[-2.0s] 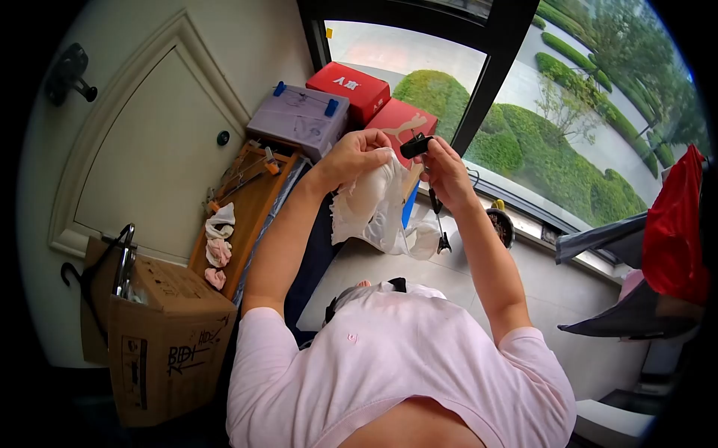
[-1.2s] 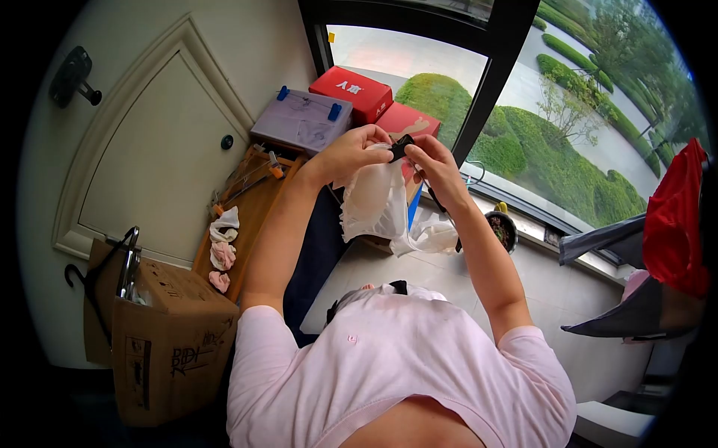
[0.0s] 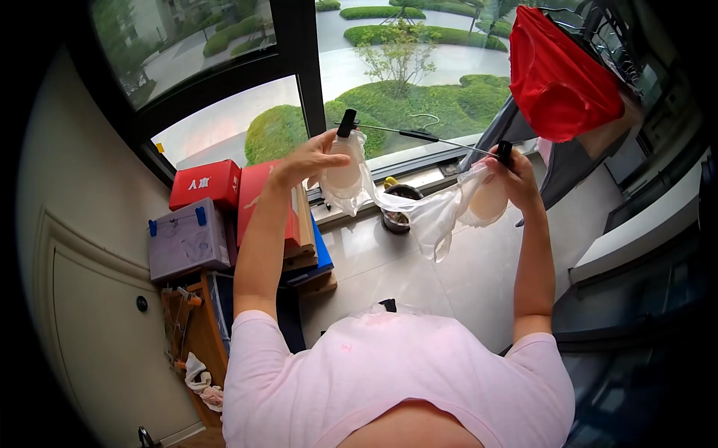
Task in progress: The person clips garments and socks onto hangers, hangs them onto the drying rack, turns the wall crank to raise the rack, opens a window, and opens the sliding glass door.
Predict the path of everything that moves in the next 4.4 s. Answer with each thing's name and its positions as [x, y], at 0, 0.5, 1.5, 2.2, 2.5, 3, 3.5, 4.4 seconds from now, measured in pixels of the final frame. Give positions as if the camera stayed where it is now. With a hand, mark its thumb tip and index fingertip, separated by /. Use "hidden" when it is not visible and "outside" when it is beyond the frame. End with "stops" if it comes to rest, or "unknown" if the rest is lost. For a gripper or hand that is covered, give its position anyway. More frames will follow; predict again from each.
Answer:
white bra: [415, 207] [419, 203] [430, 184] [443, 203] [451, 203] [483, 138] [524, 62] [523, 108]
black clip hanger: [420, 136] [417, 129] [424, 127] [455, 124] [463, 117] [545, 35] outside hidden
left hand: [347, 151]/[349, 144] [357, 144]/[341, 124] [433, 140]/[426, 122] [396, 88]/[370, 65] [376, 71]/[390, 88] [408, 28]/[384, 25] [416, 74]/[397, 71] [246, 294]/[243, 293]
right hand: [488, 159]/[489, 158] [479, 160]/[480, 148] [480, 179]/[484, 140] [530, 157]/[524, 159] [539, 157]/[535, 158] [587, 100]/[590, 103] [575, 25]/[583, 28] [262, 262]/[258, 260]

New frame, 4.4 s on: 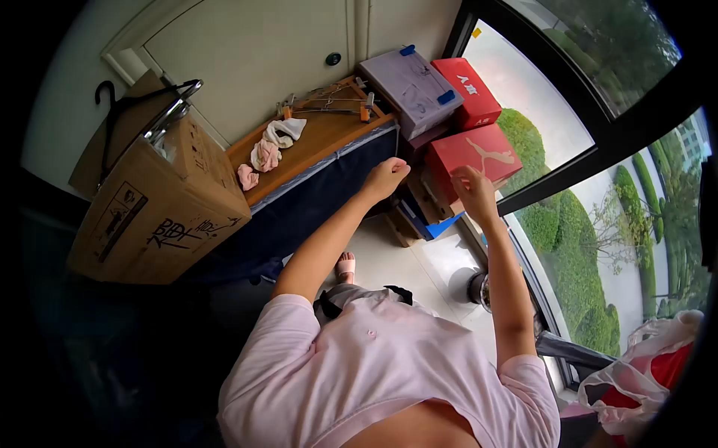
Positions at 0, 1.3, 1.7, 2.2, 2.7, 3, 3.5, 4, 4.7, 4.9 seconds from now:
white sock: [289, 128] [270, 119] [274, 109] [277, 113] [290, 112] [299, 112] [298, 118] [296, 121] [276, 111] [269, 110]
left hand: [407, 168]/[403, 164] [272, 120]/[271, 122] [266, 108]/[271, 111] [258, 102]/[267, 101] [267, 108]/[280, 108] [293, 117]/[292, 113] [283, 118]/[285, 113] [285, 125]/[290, 119] [252, 107]/[272, 94] [248, 111]/[273, 98]
right hand: [455, 179]/[455, 174] [275, 115]/[277, 115] [278, 100]/[278, 105] [284, 107]/[284, 111] [296, 108]/[294, 110] [312, 97]/[303, 100] [304, 109]/[306, 112] [299, 114]/[299, 114] [280, 99]/[273, 112] [289, 91]/[287, 102]

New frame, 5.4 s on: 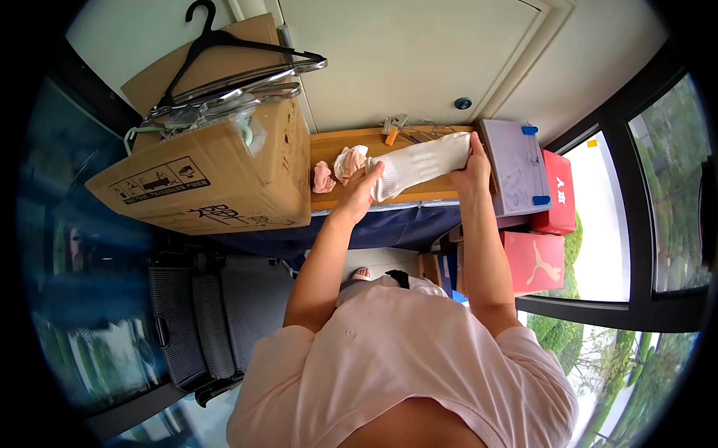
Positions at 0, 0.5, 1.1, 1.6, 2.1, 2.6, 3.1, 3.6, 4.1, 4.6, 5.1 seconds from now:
white sock: [421, 164] [409, 190] [395, 195] stops
white sock: [344, 160] [344, 160] [344, 160] [368, 149] [417, 162] [413, 149] [415, 162] [415, 167] [410, 172] [407, 169] [410, 180]
pink sock: [352, 161] [352, 161] [340, 167] [335, 159] [341, 156] stops
left hand: [377, 164]/[386, 160] [363, 184]/[364, 186] [344, 169]/[340, 168] [342, 147]/[350, 156] [380, 132]/[413, 143] [410, 146]/[414, 144] [393, 146]/[403, 153] [411, 156]/[413, 156] [392, 153]/[402, 156] [394, 159]/[396, 158] [393, 180]/[394, 177]
right hand: [472, 134]/[462, 132] [462, 150]/[456, 155] [365, 168]/[367, 165] [384, 149]/[385, 142] [442, 149]/[443, 145] [410, 160]/[420, 158] [440, 156]/[427, 156] [426, 153]/[423, 155] [415, 171]/[418, 175] [409, 169]/[412, 169] [418, 161]/[413, 157]

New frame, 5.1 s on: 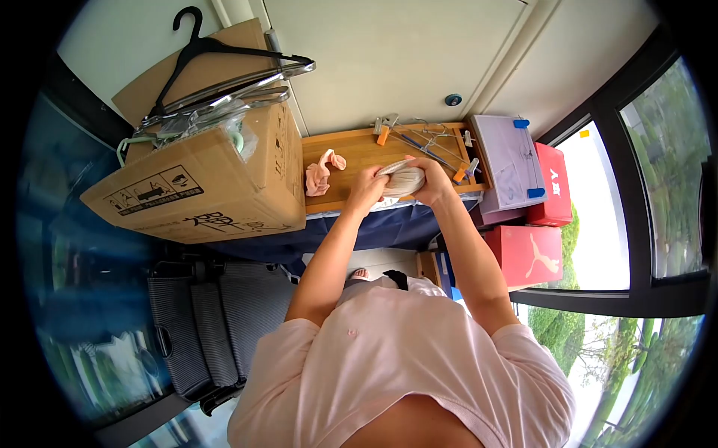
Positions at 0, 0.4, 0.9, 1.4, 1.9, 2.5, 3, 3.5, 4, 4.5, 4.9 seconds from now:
white sock: [403, 179] [396, 176] [406, 157] [406, 168] [387, 187] [379, 190] stops
pink sock: [333, 159] [333, 159] [333, 159] [333, 159] [333, 159] [369, 163] [388, 172] [393, 169] [383, 172] [371, 163] [388, 165]
left hand: [386, 179]/[387, 176] [376, 157]/[396, 156] [359, 158]/[365, 152] [347, 163]/[348, 159] [331, 179]/[327, 168] [356, 153]/[360, 152] [379, 168]/[382, 166] [384, 168]/[387, 165] [368, 159]/[388, 157] [346, 149]/[366, 144] [347, 164]/[354, 172]
right hand: [411, 160]/[405, 156] [398, 160]/[393, 159] [461, 138]/[452, 138] [479, 141]/[470, 145] [401, 175]/[402, 170] [375, 156]/[380, 157] [404, 159]/[404, 156] [407, 160]/[402, 157] [396, 155]/[396, 150] [396, 146]/[382, 157] [432, 130]/[425, 131]

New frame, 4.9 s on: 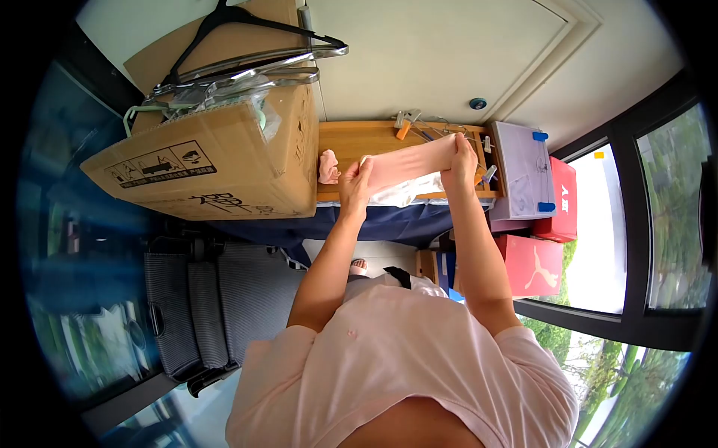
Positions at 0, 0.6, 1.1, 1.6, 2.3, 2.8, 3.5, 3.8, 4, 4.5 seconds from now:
pink sock: [411, 162] [360, 203] [365, 187] [440, 183] [421, 181] [419, 197] [435, 209] [419, 189] [419, 186] [432, 194]
pink sock: [328, 167] [328, 167] [367, 131] [444, 141] [444, 150] [452, 166] [456, 169] [473, 162] [466, 165] [457, 175]
left hand: [369, 157]/[375, 165] [350, 198]/[349, 209] [359, 142]/[351, 143] [428, 130]/[440, 141] [433, 137]/[442, 145] [441, 164]/[441, 165] [444, 153]/[458, 167] [433, 139]/[431, 159] [423, 123]/[427, 140] [462, 163]/[463, 172]
right hand: [459, 133]/[451, 133] [337, 162]/[342, 159] [366, 145]/[370, 137] [465, 143]/[456, 143] [460, 149]/[456, 153] [468, 152]/[457, 150] [479, 157]/[467, 163] [530, 157]/[522, 159] [531, 172]/[521, 174] [475, 164]/[463, 167]

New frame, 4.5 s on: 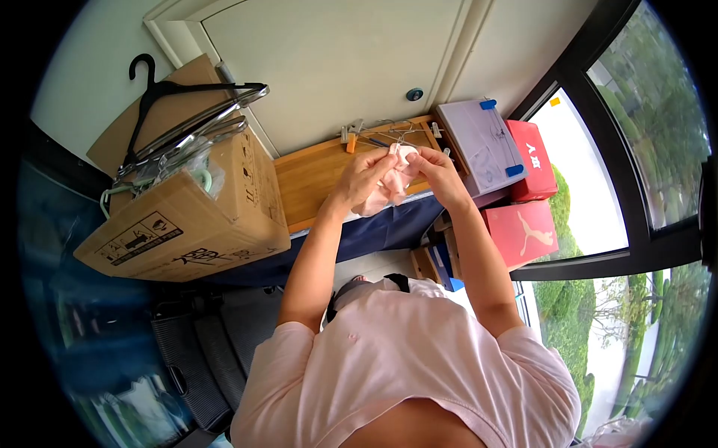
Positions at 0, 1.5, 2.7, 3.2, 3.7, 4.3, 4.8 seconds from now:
pink sock: [375, 197] [357, 218] [370, 193] [385, 197] [392, 205] [416, 234] [453, 237]
pink sock: [399, 170] [395, 200] [392, 175] [412, 185] [419, 193] [442, 226] [505, 266]
metal clip hanger with gray clips: [394, 130] [394, 130] [388, 129] [382, 84] [390, 88] [424, 120] [473, 192]
left hand: [395, 158]/[402, 166] [392, 191]/[390, 188] [374, 154]/[374, 164] [392, 155]/[395, 164] [422, 176]/[422, 176] [450, 205]/[455, 200] [470, 172]/[480, 193]
right hand: [411, 155]/[402, 161] [420, 150]/[412, 156] [424, 118]/[425, 120] [455, 134]/[451, 132] [462, 151]/[460, 150] [489, 193]/[484, 189] [532, 235]/[529, 228]

